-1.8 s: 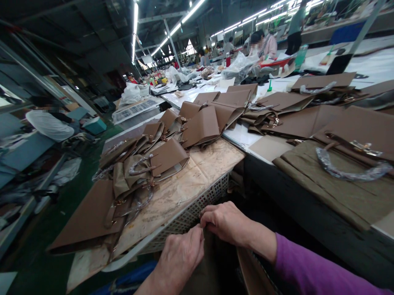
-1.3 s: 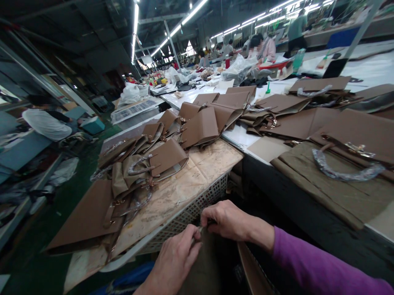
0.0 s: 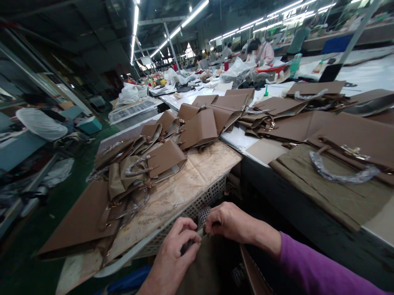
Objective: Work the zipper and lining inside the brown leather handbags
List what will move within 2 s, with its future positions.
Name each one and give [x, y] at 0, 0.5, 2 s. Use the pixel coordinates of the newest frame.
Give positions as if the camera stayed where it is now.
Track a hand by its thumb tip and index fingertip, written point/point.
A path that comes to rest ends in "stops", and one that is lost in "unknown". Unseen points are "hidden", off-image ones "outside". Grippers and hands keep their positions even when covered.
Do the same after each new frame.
left hand: [198, 243]/[201, 251] [197, 236]/[195, 244] [199, 254]/[203, 264]
right hand: [213, 232]/[207, 235] [210, 231]/[208, 230] [209, 243]/[201, 236]

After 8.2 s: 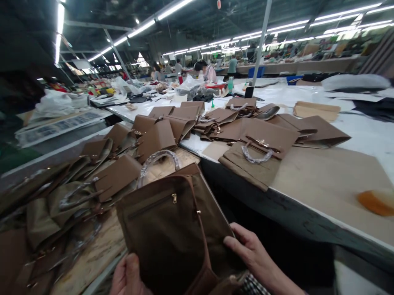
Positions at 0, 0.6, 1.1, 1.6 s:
brown leather handbag with olive lining: [175, 234] [189, 255] [191, 259] [201, 288]
left hand: [132, 255]/[135, 250] [150, 263]/[148, 251] [160, 269]/[157, 251] [152, 261]/[152, 249]
right hand: [224, 238]/[219, 240] [228, 238]/[222, 242] [228, 235]/[229, 246] unknown

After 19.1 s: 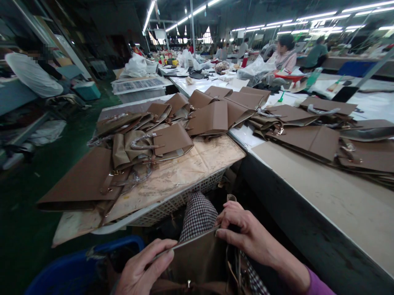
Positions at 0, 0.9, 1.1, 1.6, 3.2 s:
brown leather handbag with olive lining: [206, 265] [209, 270] [211, 268] [214, 270] [212, 242]
left hand: [173, 252]/[176, 247] [192, 246]/[190, 259] [193, 249]/[191, 256] [198, 240]/[198, 259] unknown
right hand: [217, 234]/[229, 240] [216, 233]/[226, 240] [216, 232]/[227, 239] [216, 236]/[227, 242] [216, 212]/[224, 217]

